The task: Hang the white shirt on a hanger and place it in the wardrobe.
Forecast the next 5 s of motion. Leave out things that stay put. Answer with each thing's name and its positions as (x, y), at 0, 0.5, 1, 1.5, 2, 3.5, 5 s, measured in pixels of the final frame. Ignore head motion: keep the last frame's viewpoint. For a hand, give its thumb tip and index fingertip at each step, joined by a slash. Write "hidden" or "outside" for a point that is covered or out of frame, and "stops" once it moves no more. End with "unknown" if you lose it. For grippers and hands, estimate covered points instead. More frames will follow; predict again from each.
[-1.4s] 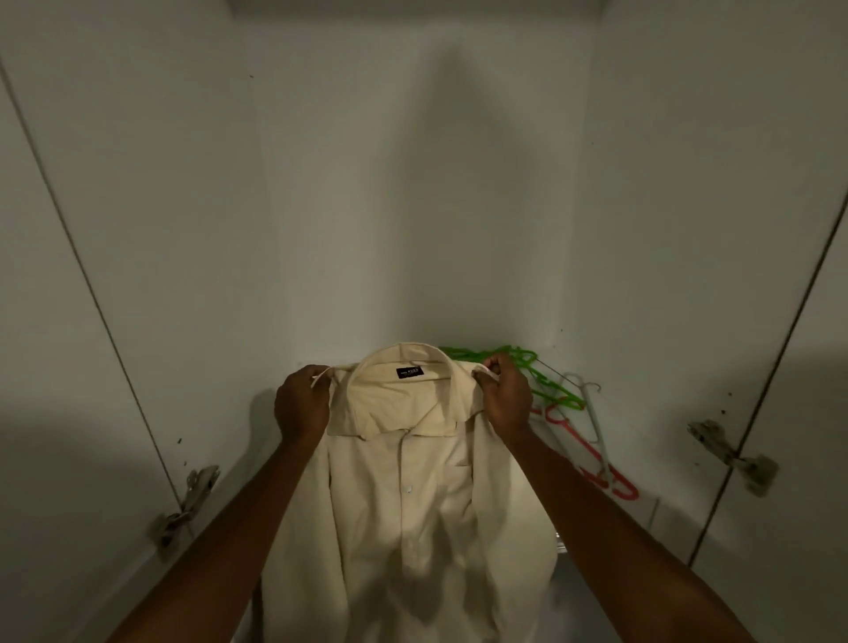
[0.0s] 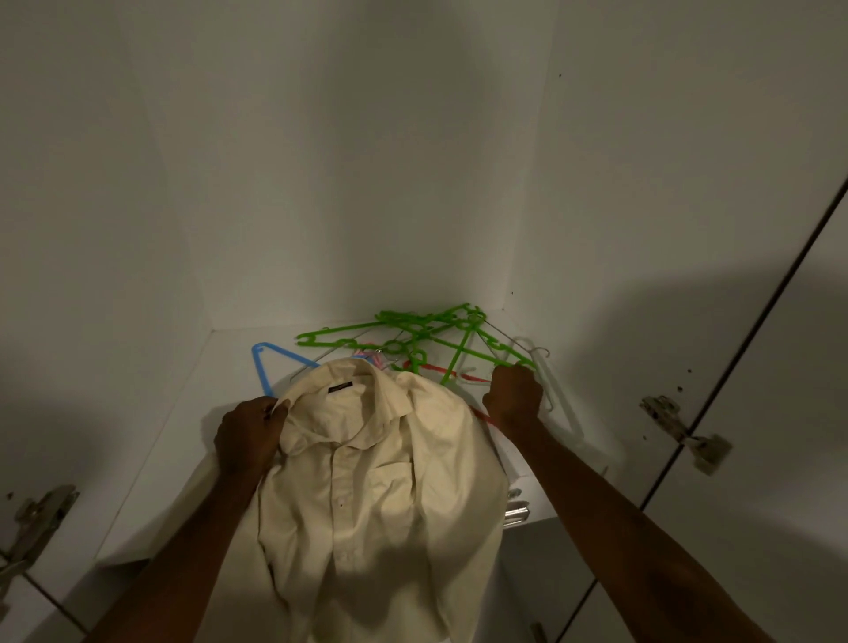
white long-sleeved shirt: (360, 510) (354, 511) (353, 507) (351, 506) (356, 513) (336, 494) (364, 501)
white plastic hanger: (546, 391) (569, 320) (546, 340) (531, 298) (363, 284) (320, 346) (351, 377)
left hand: (284, 403)/(275, 412) (280, 399)/(274, 415) (280, 397)/(275, 400) (278, 397)/(274, 403) (279, 395)/(279, 407) (266, 346)/(279, 349) (319, 322)/(303, 327)
right hand: (496, 391)/(500, 382) (526, 313)/(532, 301) (526, 307)/(538, 310) (554, 271)/(550, 281) (412, 296)/(411, 282) (409, 324)/(392, 316) (363, 331)/(367, 336)

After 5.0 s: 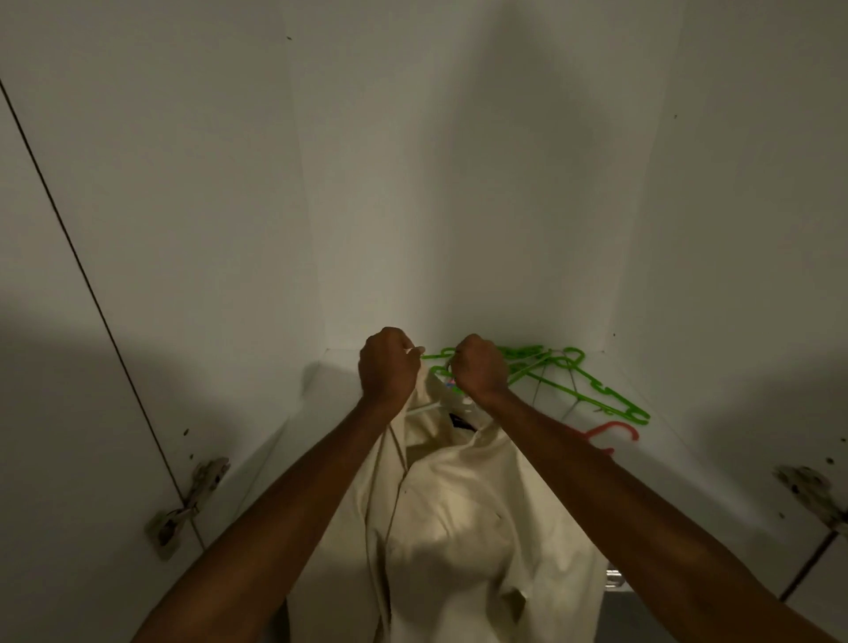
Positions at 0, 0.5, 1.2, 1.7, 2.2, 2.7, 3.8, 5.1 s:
white long-sleeved shirt: (448, 524) (447, 533) (436, 569) (433, 572) (436, 574) (437, 569) (434, 573) (436, 582)
white plastic hanger: (444, 402) (447, 416) (440, 423) stops
left hand: (420, 347)/(406, 351) (413, 390)/(385, 391) (410, 455)/(410, 457) (420, 456)/(415, 449) (417, 471)/(418, 466) (427, 467)/(411, 473) (416, 464)/(406, 448) (418, 464)/(409, 466)
right hand: (458, 360)/(461, 365) (455, 384)/(449, 375) (429, 448)/(449, 467) (460, 465)/(453, 471) (442, 474)/(459, 462) (437, 477)/(453, 466) (441, 464)/(446, 454) (429, 475)/(443, 458)

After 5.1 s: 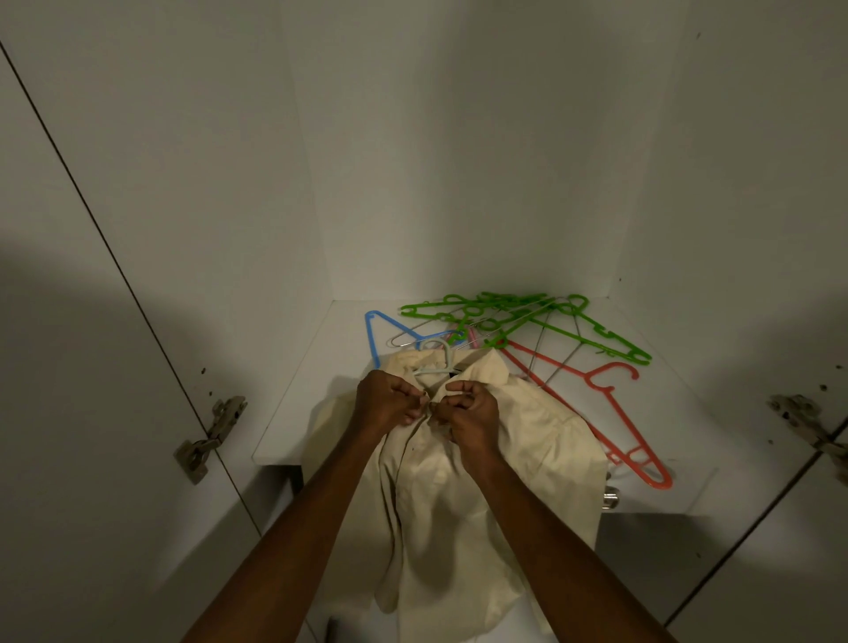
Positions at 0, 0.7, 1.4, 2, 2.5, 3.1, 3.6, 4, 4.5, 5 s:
white long-sleeved shirt: (444, 504) (443, 502) (442, 500) (440, 496) (444, 493) (451, 476) (445, 475) (442, 480) stops
left hand: (425, 402)/(417, 404) (424, 404)/(424, 402) (422, 405)/(420, 399) (405, 396)/(390, 394) (415, 364)/(402, 373) (432, 363)/(422, 366) (435, 372)/(434, 367) (434, 374)/(437, 374) (431, 372)/(430, 372) (438, 378)/(434, 372)
right hand: (436, 411)/(449, 395) (441, 411)/(451, 392) (427, 407)/(447, 393) (437, 406)/(449, 392) (490, 378)/(483, 379) (459, 386)/(465, 380) (441, 373)/(448, 379) (442, 379)/(445, 379) (440, 384)/(438, 375) (438, 381)/(440, 383)

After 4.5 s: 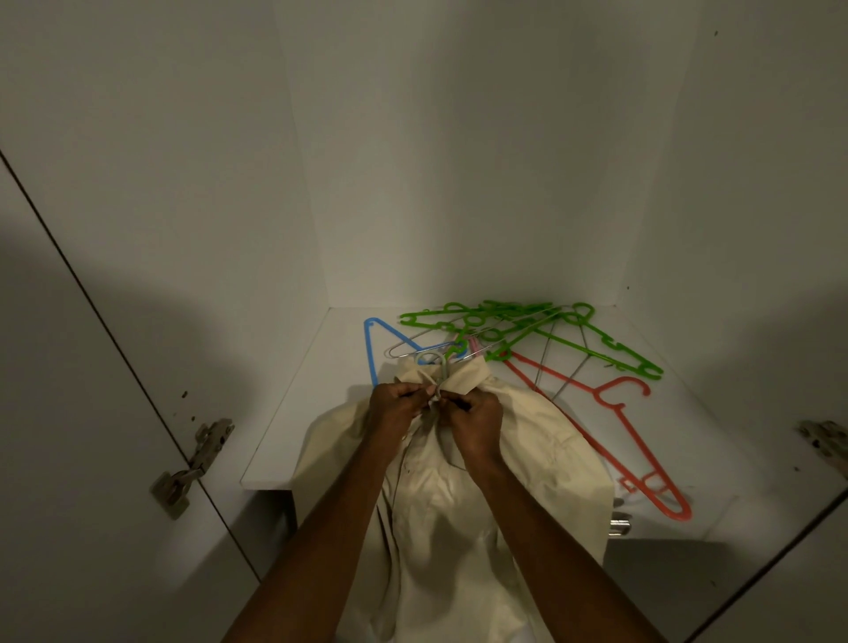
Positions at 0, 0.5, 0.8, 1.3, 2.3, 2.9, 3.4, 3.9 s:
white long-sleeved shirt: (444, 510) (443, 511) (442, 509) (442, 508) (451, 498) (449, 509) (438, 524) (464, 536)
white plastic hanger: (441, 370) (441, 370) (441, 370) (441, 370) (455, 378) (468, 367) (449, 368) (507, 368)
left hand: (432, 389)/(431, 389) (440, 396)/(435, 389) (432, 398)/(434, 391) (432, 396)/(436, 393) (433, 363)/(410, 367) (441, 316)/(436, 311) (432, 324)/(436, 306) (463, 345)/(444, 352)
right hand: (441, 402)/(440, 392) (439, 399)/(441, 401) (434, 395)/(440, 402) (437, 398)/(438, 394) (498, 411)/(511, 404) (494, 407)/(495, 369) (514, 386)/(503, 359) (553, 383)/(541, 355)

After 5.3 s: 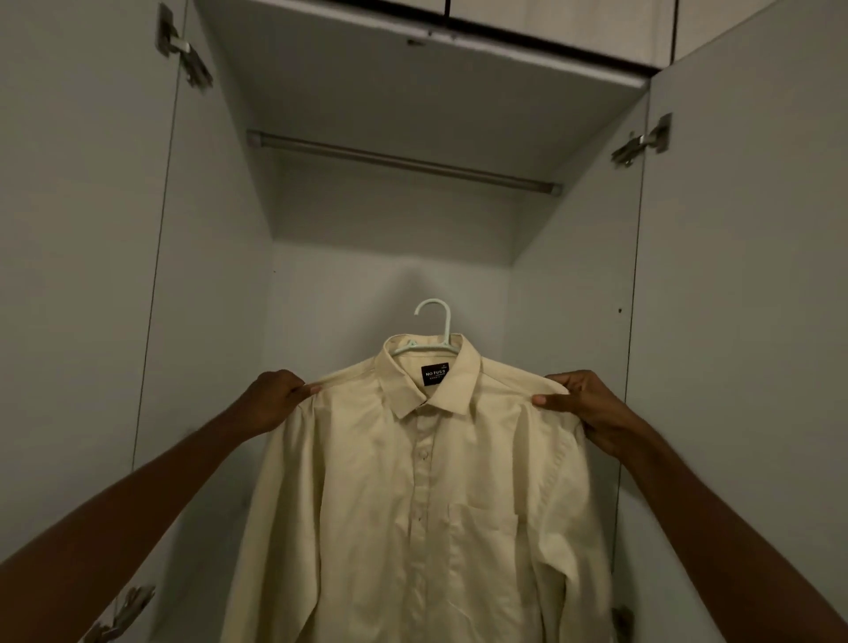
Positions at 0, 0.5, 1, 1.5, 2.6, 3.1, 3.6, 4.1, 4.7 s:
white long-sleeved shirt: (424, 504) (428, 401) (469, 357) (509, 305) (533, 299) (527, 310) (519, 342) (524, 359) (524, 359)
white plastic hanger: (437, 345) (453, 273) (484, 233) (521, 193) (534, 206) (529, 211) (519, 214) (535, 200) (535, 200)
left hand: (319, 382)/(286, 405) (352, 322)/(335, 344) (398, 283)/(397, 295) (450, 244)/(443, 251) (496, 257)/(488, 265) (491, 271)/(483, 271) (489, 309)/(483, 300) (473, 364)/(465, 345) (408, 462)/(397, 427)
right hand: (536, 397)/(530, 388) (571, 300)/(568, 332) (597, 253)/(607, 286) (620, 196)/(618, 224) (595, 190)/(608, 207) (585, 215)/(603, 224) (588, 256)/(608, 239) (556, 335)/(575, 301) (507, 446)/(538, 417)

